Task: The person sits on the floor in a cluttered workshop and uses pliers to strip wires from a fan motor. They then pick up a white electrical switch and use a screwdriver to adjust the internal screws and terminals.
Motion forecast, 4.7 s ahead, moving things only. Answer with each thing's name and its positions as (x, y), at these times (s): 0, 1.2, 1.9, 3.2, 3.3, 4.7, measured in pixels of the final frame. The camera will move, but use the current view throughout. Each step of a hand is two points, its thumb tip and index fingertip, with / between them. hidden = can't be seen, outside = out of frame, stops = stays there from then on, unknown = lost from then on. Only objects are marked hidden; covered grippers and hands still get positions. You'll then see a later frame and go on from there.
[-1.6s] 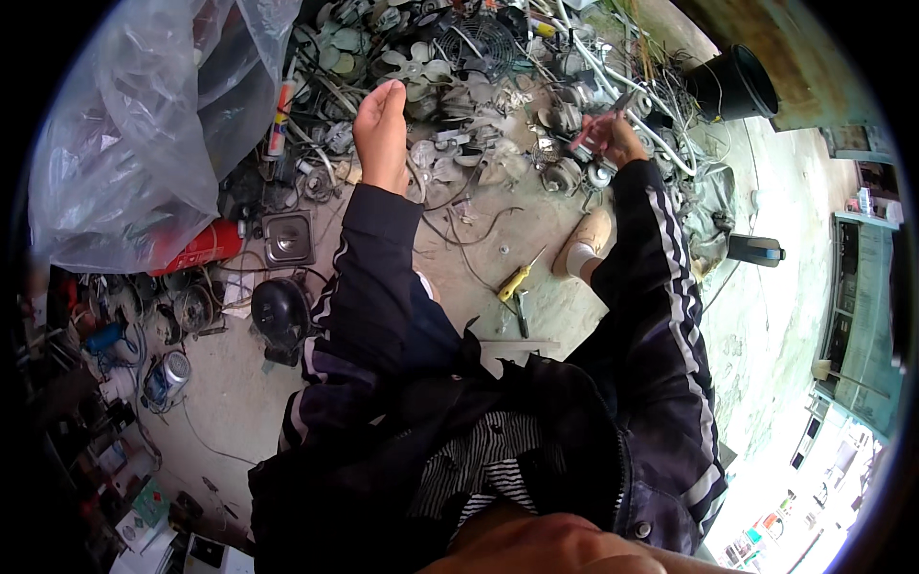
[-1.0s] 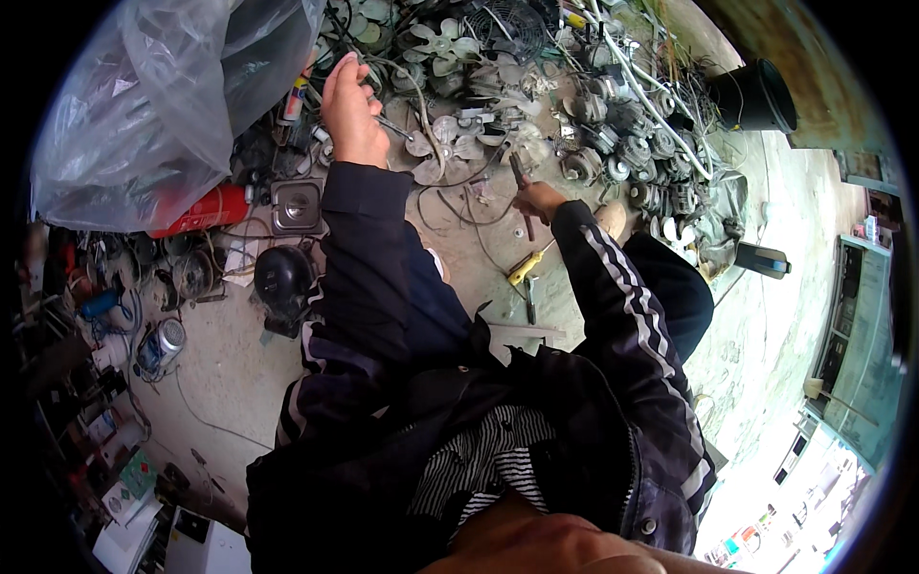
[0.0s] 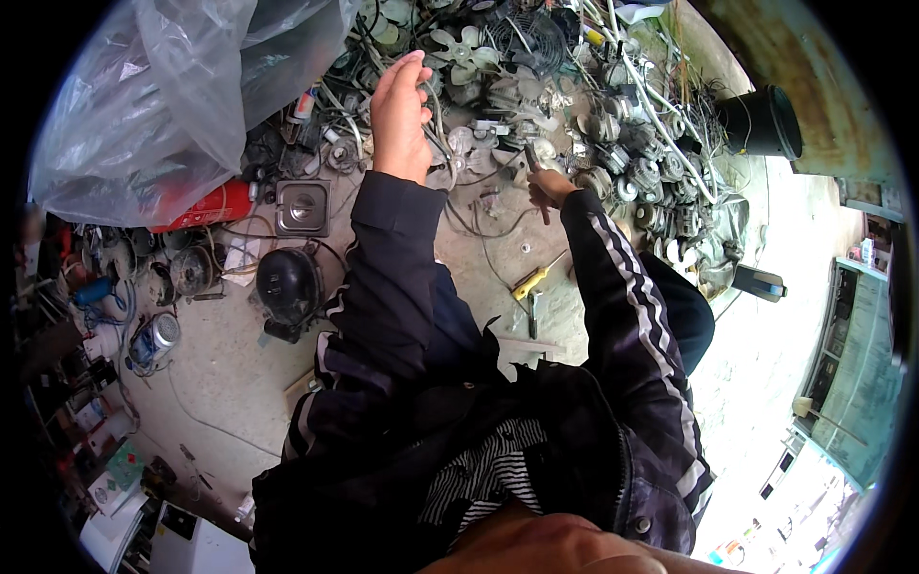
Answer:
red-handled pliers: (536, 175) (616, 139) (601, 155) (648, 164) stops
fan motor with blades and metal bracket: (484, 142) (597, 121) (546, 120) (622, 137) (621, 138) (703, 131)
left hand: (420, 57)/(420, 54) (445, 64)/(453, 63) (423, 61)/(427, 61) (463, 72)/(468, 72) (467, 73)/(471, 72) (579, 114)/(613, 155)
right hand: (525, 175)/(527, 183) (598, 168)/(598, 153) (587, 157)/(589, 168) (640, 176)/(633, 166) (638, 178)/(632, 168) (633, 187)/(621, 170)

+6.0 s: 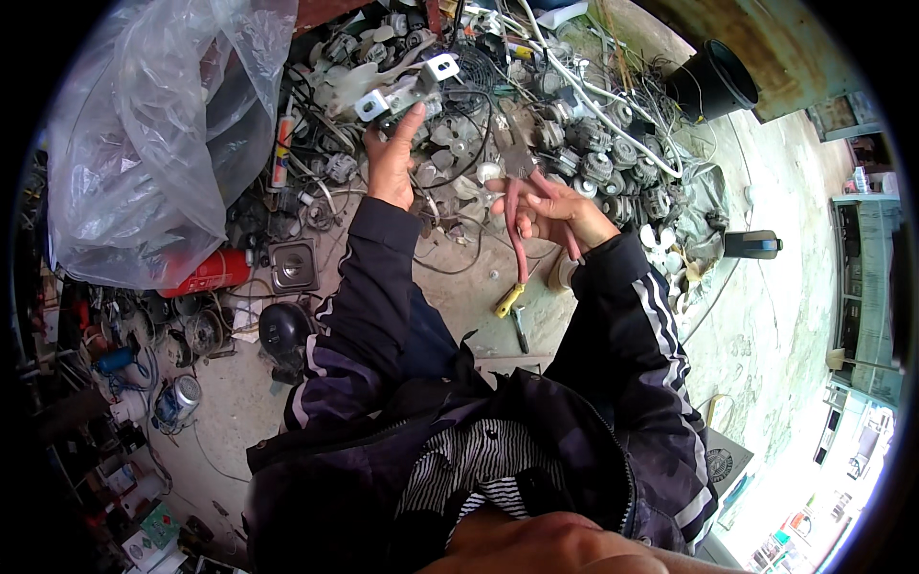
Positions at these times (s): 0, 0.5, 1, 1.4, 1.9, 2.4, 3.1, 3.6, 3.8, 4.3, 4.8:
red-handled pliers: (523, 179) (520, 170) (510, 168) (515, 165) (515, 158) (517, 154) (511, 171) (520, 166) (529, 176) (533, 172) (538, 182)
fan motor with blades and metal bracket: (406, 100) (436, 110) (447, 116) (463, 127) (468, 133) (475, 134) (464, 145) (468, 133) stops
small silver wrench: (429, 204) (449, 210) hidden hidden hidden hidden hidden hidden hidden hidden hidden
left hand: (419, 108)/(401, 108) (447, 118)/(448, 125) (467, 127)/(458, 129) (483, 140)/(464, 137) (491, 143)/(479, 148) (484, 143)/(478, 154) (467, 145)/(467, 148) (465, 133)/(470, 140) (464, 130)/(476, 140) (468, 127)/(475, 136) (463, 128)/(477, 146)
right hand: (530, 193)/(497, 186) (518, 189)/(511, 188) (508, 192)/(509, 194) (507, 186)/(513, 189) (506, 179)/(513, 171) (515, 176)/(524, 169) (496, 188)/(498, 168) (498, 174)/(509, 165) (503, 181)/(514, 176) (504, 175)/(521, 163) (517, 190)/(522, 165)

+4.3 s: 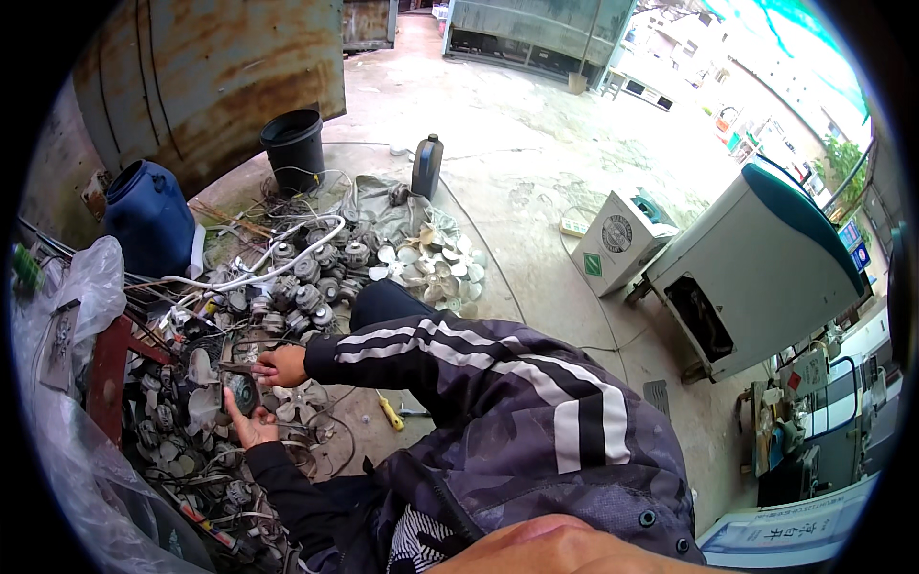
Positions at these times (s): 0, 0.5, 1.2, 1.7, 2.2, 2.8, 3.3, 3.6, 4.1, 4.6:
red-handled pliers: (253, 369) (253, 371) (254, 373) (255, 369) (297, 393) (307, 391) (396, 406) (403, 406) (382, 426) (382, 426)
fan motor with blades and metal bracket: (231, 390) (231, 393) (229, 391) (228, 388) (204, 412) (207, 412) (210, 412) (210, 415) (210, 406) (219, 406)
small silver wrench: hidden hidden hidden hidden (271, 440) (269, 448) (262, 446) (265, 444) (272, 428) (248, 337)
left hand: (222, 392)/(236, 389) (222, 395)/(242, 392) (230, 392)/(240, 388) (228, 392)/(236, 388) (207, 420)/(219, 411) (214, 414)/(215, 415) (210, 419)/(211, 413) (207, 421)/(213, 414) (207, 417)/(228, 398) (230, 411)/(212, 413)
right hand: (262, 385)/(263, 368) (271, 382)/(259, 370) (273, 381)/(274, 369) (270, 376)/(282, 370) (301, 388)/(296, 384) (327, 395)/(318, 389) (396, 410)/(407, 409) (403, 412)/(415, 409) (288, 418)/(286, 424) (254, 341)/(267, 351)

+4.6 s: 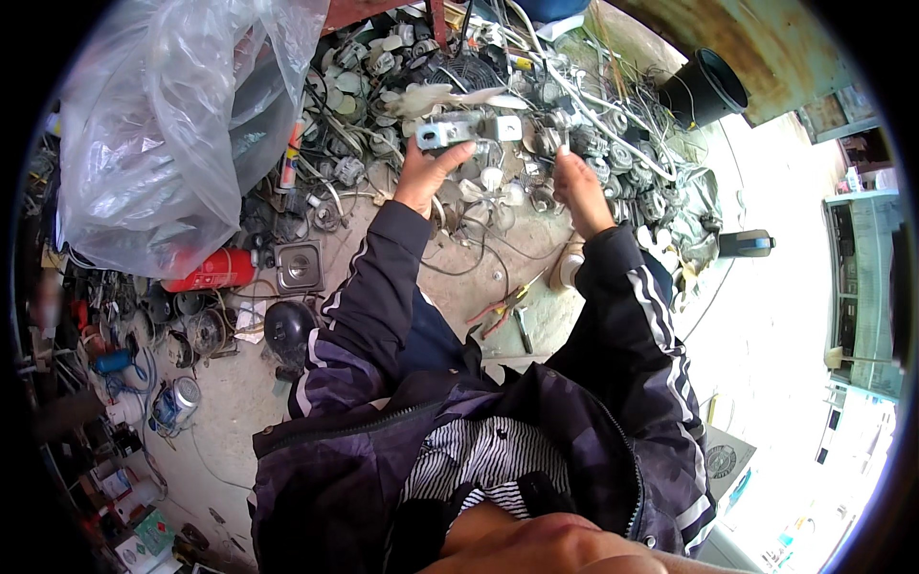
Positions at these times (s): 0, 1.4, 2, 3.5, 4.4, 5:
fan motor with blades and metal bracket: (465, 132) (514, 156) (511, 161) (499, 144) (492, 154) (489, 146)
small silver wrench: (563, 141) (569, 130) (565, 132) (499, 166) (496, 169) (491, 166)
left hand: (473, 152)/(446, 123) (478, 147)/(510, 172) (484, 157)/(507, 173) (463, 140)/(505, 166) (459, 140)/(472, 140) (451, 136)/(489, 147)
right hand: (562, 150)/(557, 169) (559, 131)/(555, 149) (558, 134)/(550, 155) (505, 178)/(483, 187) (498, 174)/(497, 196) (493, 177)/(483, 196)

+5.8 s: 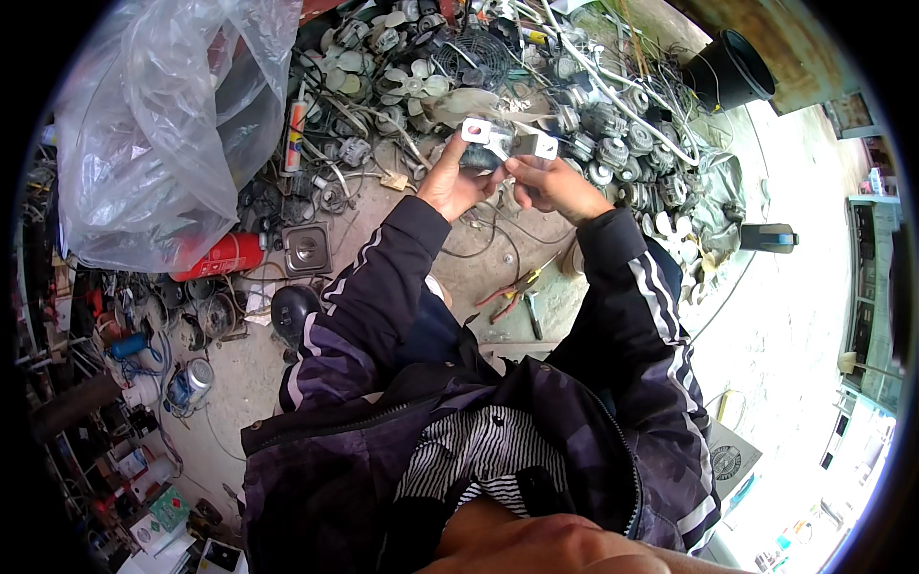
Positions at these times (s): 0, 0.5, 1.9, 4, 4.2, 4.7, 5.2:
fan motor with blades and metal bracket: (495, 142) (477, 122) (476, 118) (479, 124) (487, 128) (489, 128) (479, 118)
small silver wrench: (504, 156) (499, 145) (491, 150) (489, 144) (490, 157) (498, 146) (490, 162)
left hand: (461, 129)/(487, 136) (441, 120)/(477, 131) (432, 117)/(489, 132) (439, 117)/(468, 113) (447, 112)/(470, 116) (449, 116)/(486, 139) (436, 121)/(486, 138)
right hand: (512, 162)/(503, 181) (514, 162)/(499, 176) (495, 165)/(478, 170) (479, 159)/(481, 178) (487, 157)/(475, 173) (500, 149)/(478, 157) (494, 158)/(471, 163)

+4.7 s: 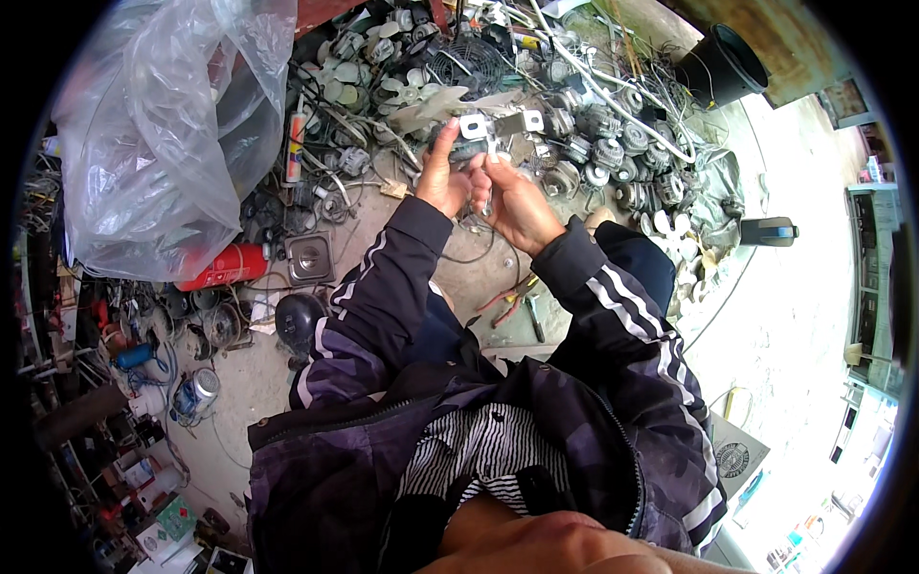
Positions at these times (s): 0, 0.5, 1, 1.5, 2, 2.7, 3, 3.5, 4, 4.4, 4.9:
small silver wrench: (491, 151) (483, 167) (483, 154) (483, 151) (481, 153) (473, 155) (475, 164) (472, 170) (480, 151) (485, 149) (487, 149)
left hand: (443, 124)/(480, 145) (430, 129)/(480, 144) (432, 127)/(491, 149) (436, 127)/(489, 150) (436, 123)/(487, 144) (416, 127)/(485, 153) (429, 126)/(489, 146) (435, 129)/(478, 131) (430, 126)/(491, 145) (430, 127)/(466, 126) (428, 130)/(465, 129)

